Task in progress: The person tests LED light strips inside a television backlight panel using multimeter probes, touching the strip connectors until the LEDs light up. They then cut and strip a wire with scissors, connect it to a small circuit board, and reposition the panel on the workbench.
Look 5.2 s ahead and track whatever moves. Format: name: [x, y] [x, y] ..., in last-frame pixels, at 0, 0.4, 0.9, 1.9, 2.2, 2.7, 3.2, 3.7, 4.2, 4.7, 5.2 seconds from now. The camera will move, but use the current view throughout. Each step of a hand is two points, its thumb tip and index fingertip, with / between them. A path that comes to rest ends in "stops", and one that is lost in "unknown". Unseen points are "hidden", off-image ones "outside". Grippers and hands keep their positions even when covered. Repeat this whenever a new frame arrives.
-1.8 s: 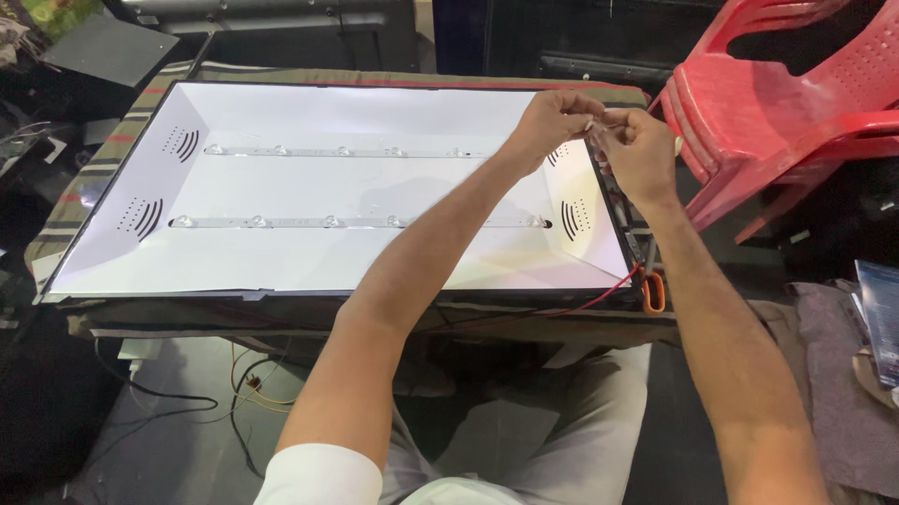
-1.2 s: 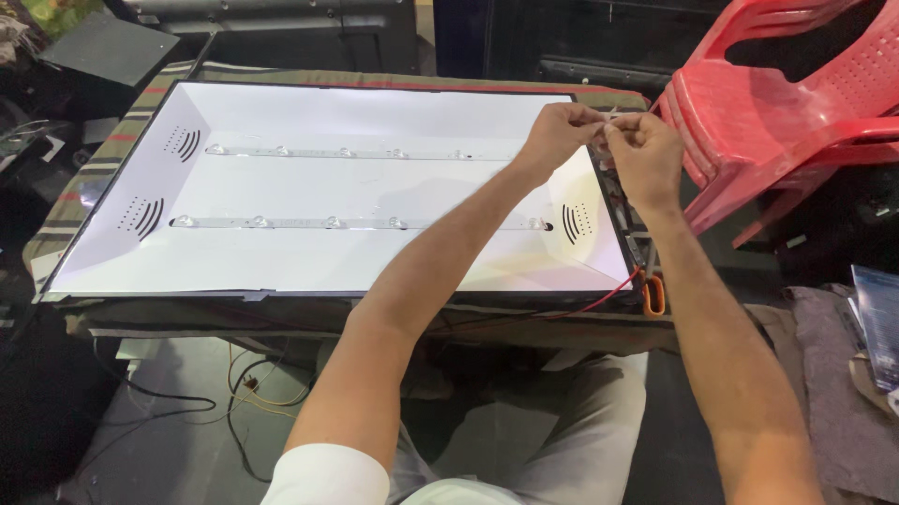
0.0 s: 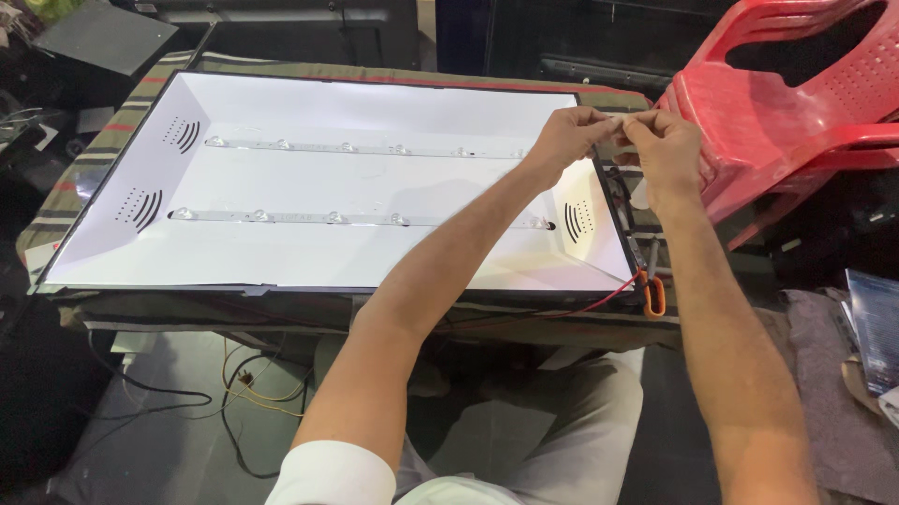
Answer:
small white connector piece: hidden hidden hidden [584, 97] [592, 105] [581, 94] [586, 86] [588, 82] [583, 35] [618, 80] [648, 119]
thin backlight wire: [621, 123] [613, 120] [615, 119] [589, 124] [599, 126] [601, 134] [600, 119] [595, 118] hidden hidden hidden
left hand: [618, 120]/[616, 129] [600, 114]/[600, 120] [596, 108]/[596, 115] [582, 93]/[582, 106] [600, 114]/[602, 123] [593, 98]/[598, 104] [593, 95]/[600, 102] [595, 87]/[601, 96] [597, 29]/[591, 50] [656, 82]/[659, 79] [642, 164]/[638, 162]
right hand: [630, 119]/[622, 123] [623, 113]/[620, 118] [635, 108]/[626, 115] [594, 129]/[593, 134] [603, 125]/[602, 131] [608, 151]/[611, 150] [667, 125]/[688, 103] [597, 125]/[592, 132] [623, 138]/[626, 125] [761, 122]/[749, 127] [727, 160]/[718, 165]

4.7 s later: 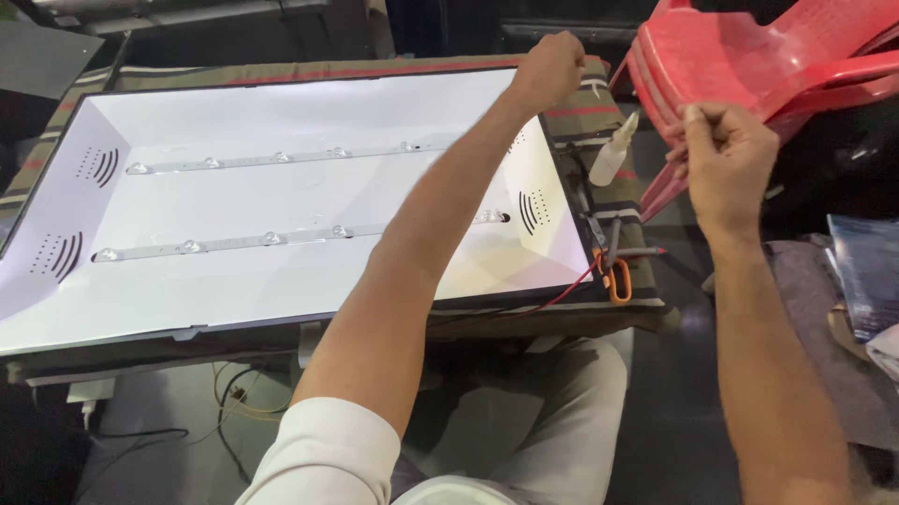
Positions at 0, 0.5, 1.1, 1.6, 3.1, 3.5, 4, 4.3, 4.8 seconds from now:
small white connector piece: [549, 57] [589, 95] stops
thin backlight wire: hidden hidden [558, 153] [532, 139] [552, 156] [550, 156] [534, 149] [521, 149] [514, 162]
left hand: [582, 63]/[587, 59] [580, 158]/[577, 155] [546, 145]/[544, 149] [538, 157]/[536, 158] [549, 151]/[544, 163] [537, 149]/[536, 155] [505, 133]/[505, 141] [485, 134]/[485, 141] [507, 143]/[507, 150]
right hand: [692, 109]/[680, 115] [665, 151]/[657, 156] [578, 166]/[584, 149] [534, 136]/[534, 138] [680, 98]/[663, 143] [602, 185]/[600, 169] [585, 182]/[577, 161] [565, 180]/[563, 156] [516, 182]/[527, 177]

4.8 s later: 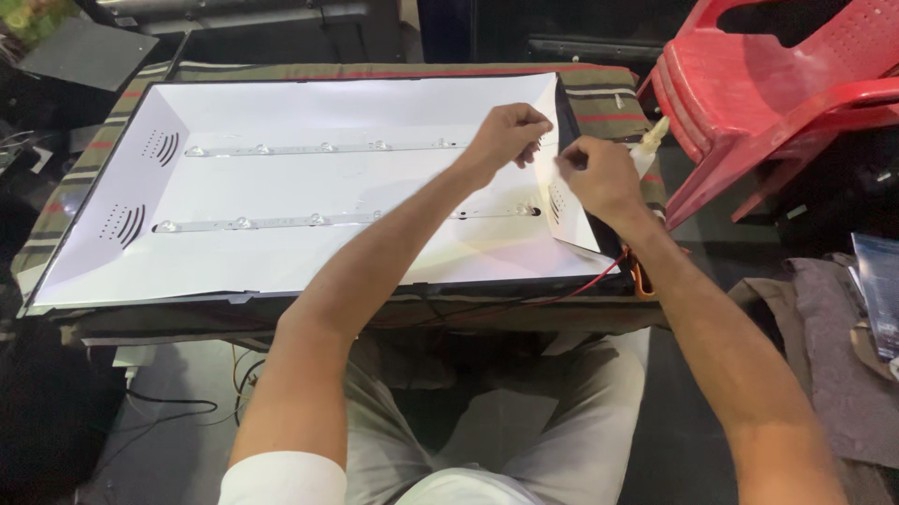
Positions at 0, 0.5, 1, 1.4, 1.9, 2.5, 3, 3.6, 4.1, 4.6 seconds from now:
thin backlight wire: [553, 143] [583, 145] [590, 150] [601, 159] [607, 153] [605, 150] [606, 152] [592, 155] [592, 159] [564, 182]
left hand: [548, 125]/[547, 133] [580, 136]/[584, 143] [572, 137]/[575, 144] [598, 149]/[600, 158] [599, 146]/[600, 156] [599, 148]/[598, 158] [597, 153]/[595, 161] [584, 146]/[588, 152] [582, 150]/[587, 159] [551, 184]/[556, 186]
right hand: [556, 159]/[564, 157] [583, 153]/[584, 154] [629, 166]/[631, 167] [602, 168]/[607, 167] [611, 158]/[613, 164] [651, 141]/[634, 189] [624, 145]/[622, 153] [603, 167]/[598, 170] [600, 167]/[595, 182] [669, 179]/[646, 205]

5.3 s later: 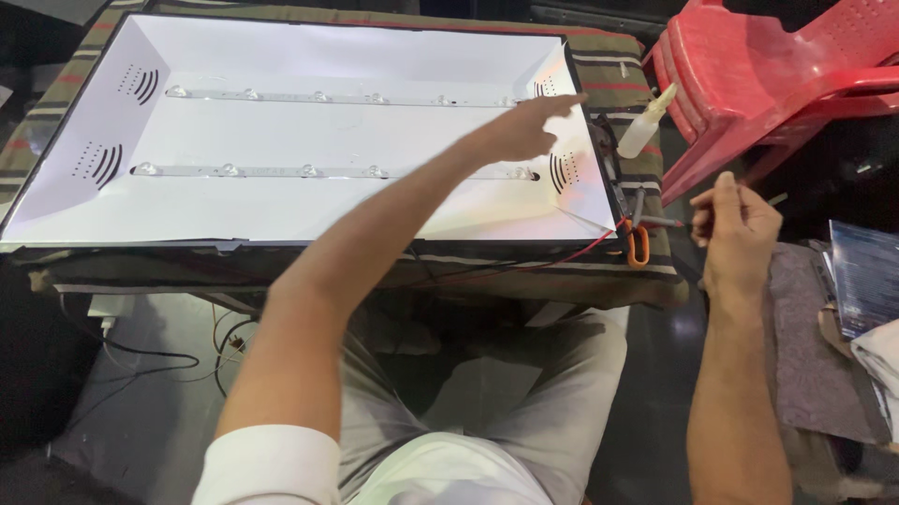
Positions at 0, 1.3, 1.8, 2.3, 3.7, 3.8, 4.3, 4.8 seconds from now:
left hand: [551, 140]/[591, 89] [199, 304]/[108, 268] unknown
right hand: [727, 175]/[701, 203] [305, 327]/[323, 341] [199, 412]/[228, 410] [220, 371]/[245, 365] [274, 161]/[284, 140] [263, 163]/[279, 146] [137, 163]/[160, 156] outside

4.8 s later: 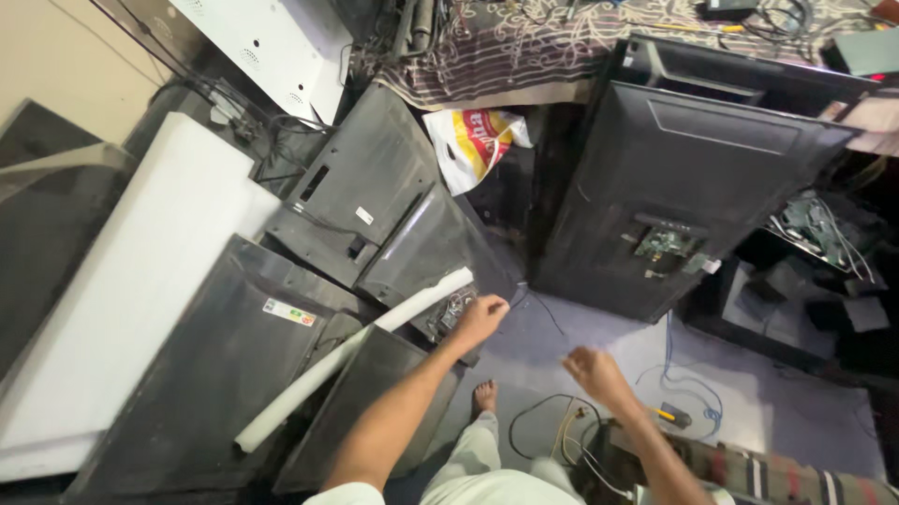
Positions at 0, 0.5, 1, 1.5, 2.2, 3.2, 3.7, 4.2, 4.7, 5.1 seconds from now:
long white wire with connector: hidden hidden hidden [511, 32] outside [507, 18] outside [497, 14] [486, 1] [520, 4]
left hand: [508, 306]/[505, 304] [449, 260]/[450, 262] [469, 243]/[470, 245] [475, 211]/[478, 218] [492, 55]/[469, 34] [481, 20]/[478, 27] [469, 30]/[470, 25] [472, 76]/[470, 78] [451, 56]/[450, 61] [511, 61]/[508, 62]
right hand: [564, 361]/[572, 362] [528, 175]/[529, 184] [499, 68]/[500, 70] [490, 40]/[495, 48] [511, 1]/[502, 7] outside outside outside outside/[533, 3] [506, 4]/[495, 12]

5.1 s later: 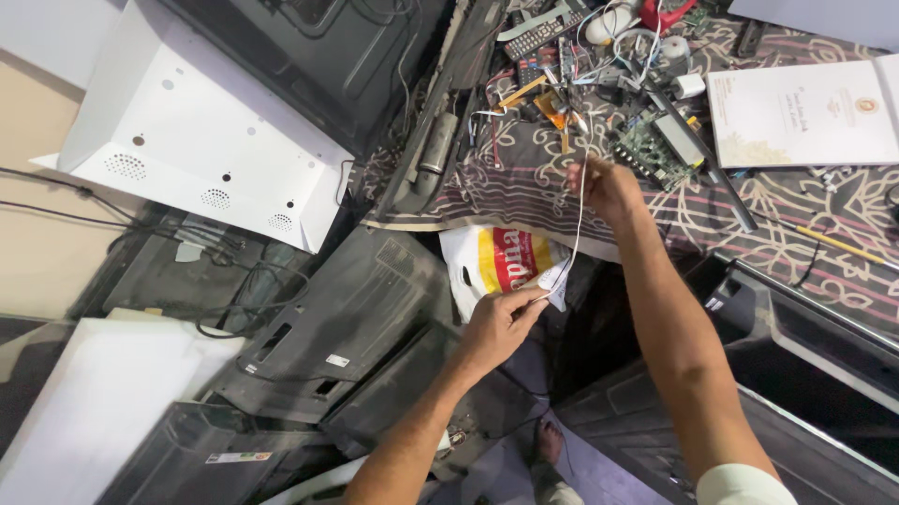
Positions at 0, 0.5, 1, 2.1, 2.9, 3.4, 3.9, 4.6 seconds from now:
long white wire with connector: [580, 217] [543, 234] [356, 284] outside outside outside outside outside
left hand: [542, 304]/[542, 293] [451, 325]/[455, 327] [291, 424]/[302, 415] outside outside outside outside outside
right hand: [590, 146]/[571, 154] [635, 89]/[608, 104] [429, 139]/[423, 144] outside outside outside outside outside

